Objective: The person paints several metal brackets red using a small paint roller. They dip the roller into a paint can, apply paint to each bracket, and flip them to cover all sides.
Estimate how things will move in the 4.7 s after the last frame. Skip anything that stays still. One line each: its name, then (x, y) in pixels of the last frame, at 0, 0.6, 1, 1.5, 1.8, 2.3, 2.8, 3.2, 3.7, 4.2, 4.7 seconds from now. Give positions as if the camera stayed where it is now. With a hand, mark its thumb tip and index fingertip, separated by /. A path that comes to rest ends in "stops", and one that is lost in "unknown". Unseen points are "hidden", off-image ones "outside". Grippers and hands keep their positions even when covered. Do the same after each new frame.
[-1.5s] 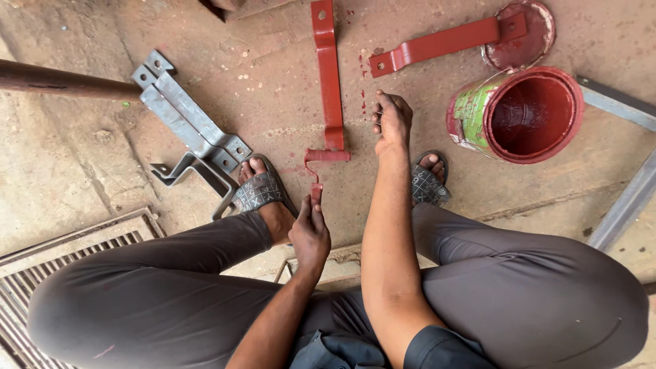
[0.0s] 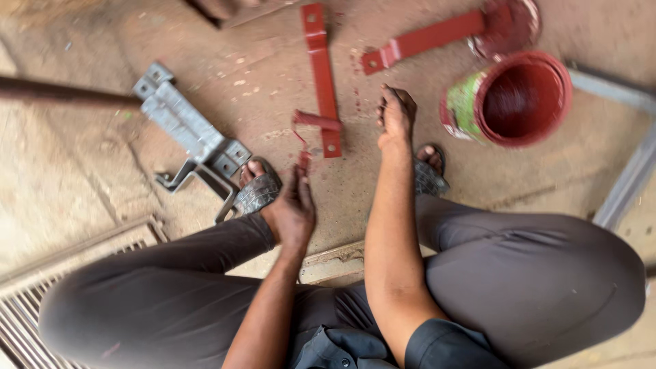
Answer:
small red paint roller: (305, 144) (327, 130) (327, 152) (277, 144) (231, 126) (228, 132) (223, 136) (219, 137) (229, 134) (231, 129) (258, 118)
bent metal bracket: (323, 80) (323, 80) (323, 80) (323, 80) (323, 80) (314, 86) (311, 85) (312, 83) (326, 70) (342, 44) (410, 7)
left hand: (305, 178)/(296, 165) (318, 156)/(321, 137) (317, 186)/(323, 161) (264, 189)/(261, 164) (226, 181)/(211, 158) (222, 187)/(206, 163) (220, 197)/(203, 170) (216, 197)/(198, 168) (221, 203)/(208, 173) (224, 190)/(210, 163) (247, 178)/(234, 151)
right hand: (383, 85)/(385, 92) (416, 80)/(413, 85) (412, 87)/(409, 89) (368, 110)/(369, 123) (340, 147)/(341, 154) (337, 149)/(335, 151) (346, 135)/(332, 148) (364, 128)/(345, 142) (414, 67)/(390, 97) (448, 3)/(417, 44) outside

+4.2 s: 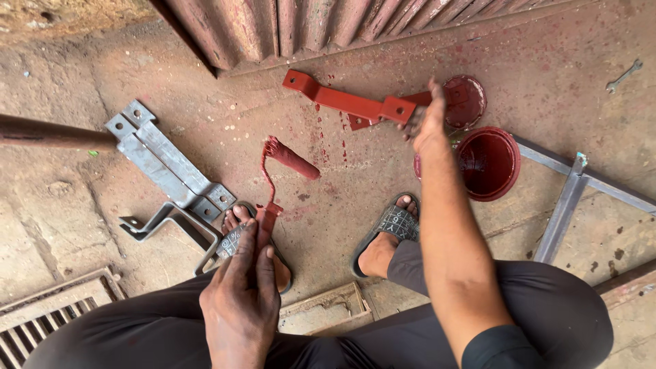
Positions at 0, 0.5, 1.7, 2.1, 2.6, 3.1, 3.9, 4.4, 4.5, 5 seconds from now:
small red paint roller: (274, 189) (291, 176) (304, 172) (301, 177) (301, 174) (280, 187) (263, 201) (265, 203) (266, 203) (277, 204)
bent metal bracket: (346, 101) (405, 80) (515, 46) (505, 38) (491, 43) (423, 58) (401, 75) (395, 79) (394, 78) (436, 69)
left hand: (266, 251)/(249, 222) (282, 236)/(268, 208) (294, 217)/(285, 190) (290, 224)/(279, 196) (290, 227)/(281, 195) (271, 245)/(257, 217) (259, 253)/(252, 227) (262, 250)/(257, 226) (264, 250)/(259, 226) (271, 242)/(267, 220)
right hand: (438, 80)/(406, 106) (502, 14)/(461, 54) outside/(591, 7) outside (530, 8)/(532, 14) (363, 76)/(377, 75) (334, 109)/(347, 98) (335, 112)/(338, 108) (335, 108)/(339, 106) (362, 91)/(372, 90)

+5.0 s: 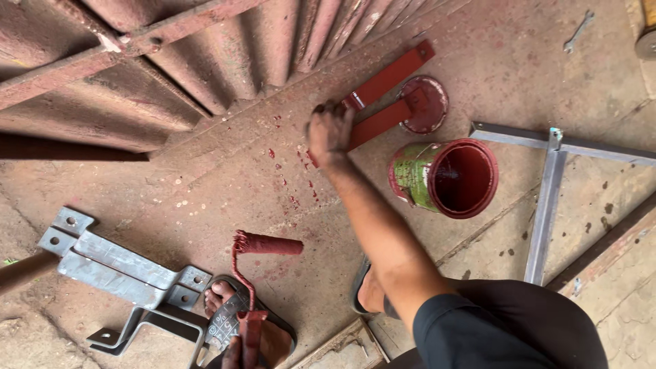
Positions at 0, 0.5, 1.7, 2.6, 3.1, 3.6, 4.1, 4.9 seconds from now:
small red paint roller: (251, 288) outside outside (257, 249) (258, 252) (263, 257) (268, 282) (247, 224)
bent metal bracket: (126, 260) (126, 260) (260, 217) (270, 219) stops
left hand: (255, 334)/(244, 312) outside outside (269, 283)/(253, 273) (272, 284)/(255, 269) (278, 291)/(259, 277) (280, 316)/(264, 303) (256, 250)/(247, 242)
right hand: (313, 119)/(323, 115) (251, 227)/(257, 208) (278, 234)/(279, 238) (288, 243)/(282, 245) (304, 223)/(284, 236) (319, 221)/(292, 235) (335, 219)/(307, 227) (345, 206)/(316, 213)

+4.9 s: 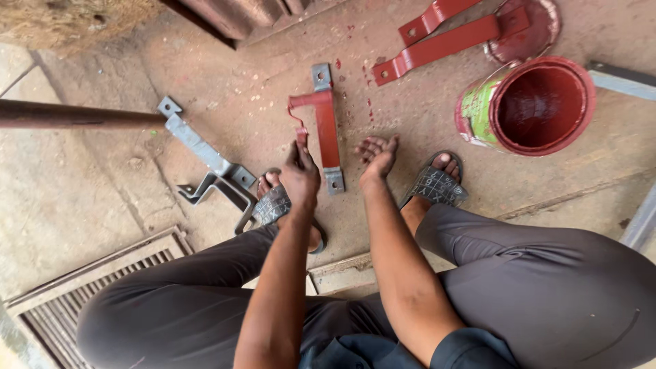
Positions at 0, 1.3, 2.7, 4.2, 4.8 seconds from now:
small red paint roller: (301, 120) (300, 112) (301, 106) (257, 123) (271, 153)
bent metal bracket: (327, 129) (328, 147) (328, 145) (321, 109) (333, 95)
left hand: (304, 143)/(299, 138) (298, 135)/(295, 129) (304, 129)/(301, 125) (258, 171)/(254, 156) (264, 201)/(254, 180)
right hand: (399, 131)/(370, 134) (359, 133)/(333, 144) (357, 127)/(332, 139) (369, 97)/(326, 100) (383, 91)/(329, 87)

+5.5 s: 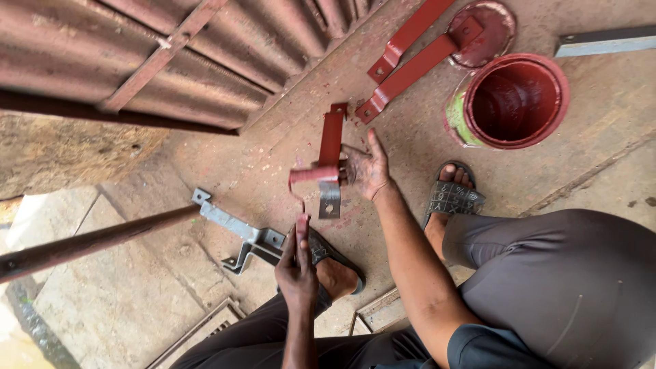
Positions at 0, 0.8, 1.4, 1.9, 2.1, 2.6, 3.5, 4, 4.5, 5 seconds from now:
small red paint roller: (303, 200) (307, 209) (304, 196) (308, 208) (309, 190) (307, 213) (304, 219) (302, 224) (301, 236) (300, 244)
left hand: (305, 242)/(295, 226) (304, 247)/(292, 233) (305, 245)/(293, 231) (306, 246)/(292, 230) (308, 239)/(296, 223) (303, 253)/(293, 242) (299, 254)/(291, 243) (299, 264)/(291, 251) (294, 274)/(286, 260) (293, 286)/(282, 273)
right hand: (376, 130)/(325, 144) (380, 128)/(326, 143) (385, 121)/(327, 134) (392, 120)/(328, 128) (392, 120)/(329, 130) (386, 126)/(327, 139) (382, 130)/(326, 146) (383, 130)/(328, 143) (378, 134)/(327, 145) (392, 124)/(334, 132)

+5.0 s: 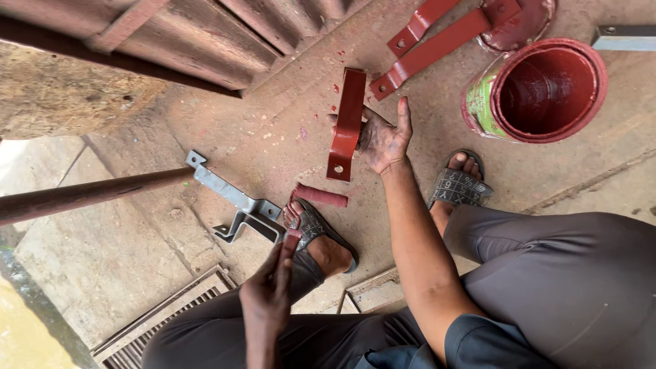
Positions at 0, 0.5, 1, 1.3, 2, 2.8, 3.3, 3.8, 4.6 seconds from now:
small red paint roller: (299, 217) (307, 193) (304, 203) (305, 202) (292, 187) (318, 188) (296, 186) (263, 187) (269, 187)
bent metal bracket: (350, 115) (345, 119) (345, 120) (344, 121) (355, 103) (358, 98) (352, 105) (348, 136) (353, 130)
left hand: (289, 260)/(278, 245) (297, 242)/(287, 226) (295, 246)/(283, 228) (296, 245)/(285, 229) (296, 242)/(284, 222) (327, 240)/(315, 220) (306, 234)/(290, 218) (278, 236)/(269, 216) (282, 237)/(271, 219)
right hand: (411, 100)/(346, 103) (405, 105)/(342, 109) (400, 106)/(339, 111) (398, 107)/(338, 114) (418, 94)/(352, 90) (423, 94)/(357, 80) (411, 90)/(348, 96) (343, 135)/(360, 129) (344, 152)/(362, 138)

